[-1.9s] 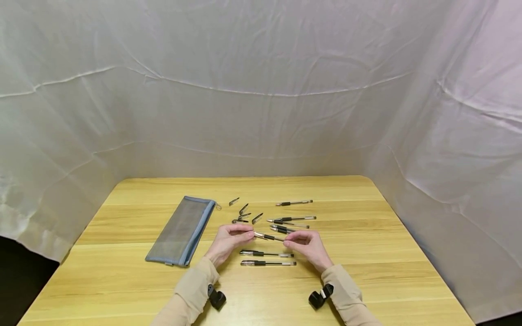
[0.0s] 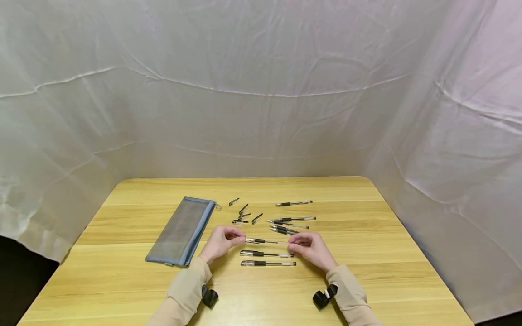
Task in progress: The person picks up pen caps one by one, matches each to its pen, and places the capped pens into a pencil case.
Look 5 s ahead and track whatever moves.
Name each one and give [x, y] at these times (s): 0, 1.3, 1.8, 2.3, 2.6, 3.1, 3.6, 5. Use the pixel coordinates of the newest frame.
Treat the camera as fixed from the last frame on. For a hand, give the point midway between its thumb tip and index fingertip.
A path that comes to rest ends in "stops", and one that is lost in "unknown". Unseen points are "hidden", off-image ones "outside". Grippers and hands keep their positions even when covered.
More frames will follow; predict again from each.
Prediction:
right hand: [289, 245] [289, 249] [292, 244] [312, 231] [303, 235] [298, 236] [298, 236] [302, 233]

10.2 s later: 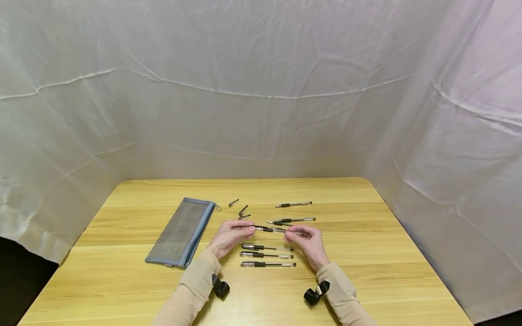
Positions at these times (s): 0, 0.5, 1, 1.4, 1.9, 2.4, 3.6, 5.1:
black gel pen: [278, 231] [279, 231] [279, 231] [278, 231] [273, 230] [271, 235] [271, 241] [271, 241]
clear pen cap with black clip: [257, 228] [258, 229] [258, 229] [257, 229] [253, 227] [251, 231] [251, 236] [250, 237]
left hand: [255, 228] [256, 228] [256, 228] [256, 228] [251, 227] [251, 230] [249, 236] [237, 230]
right hand: [288, 233] [288, 234] [288, 234] [288, 234] [292, 234] [293, 240] [290, 245] [302, 235]

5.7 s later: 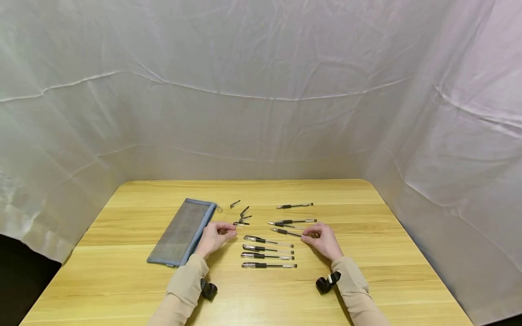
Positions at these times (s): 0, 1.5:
black gel pen: [291, 234] [287, 219]
right hand: [303, 236] [298, 222]

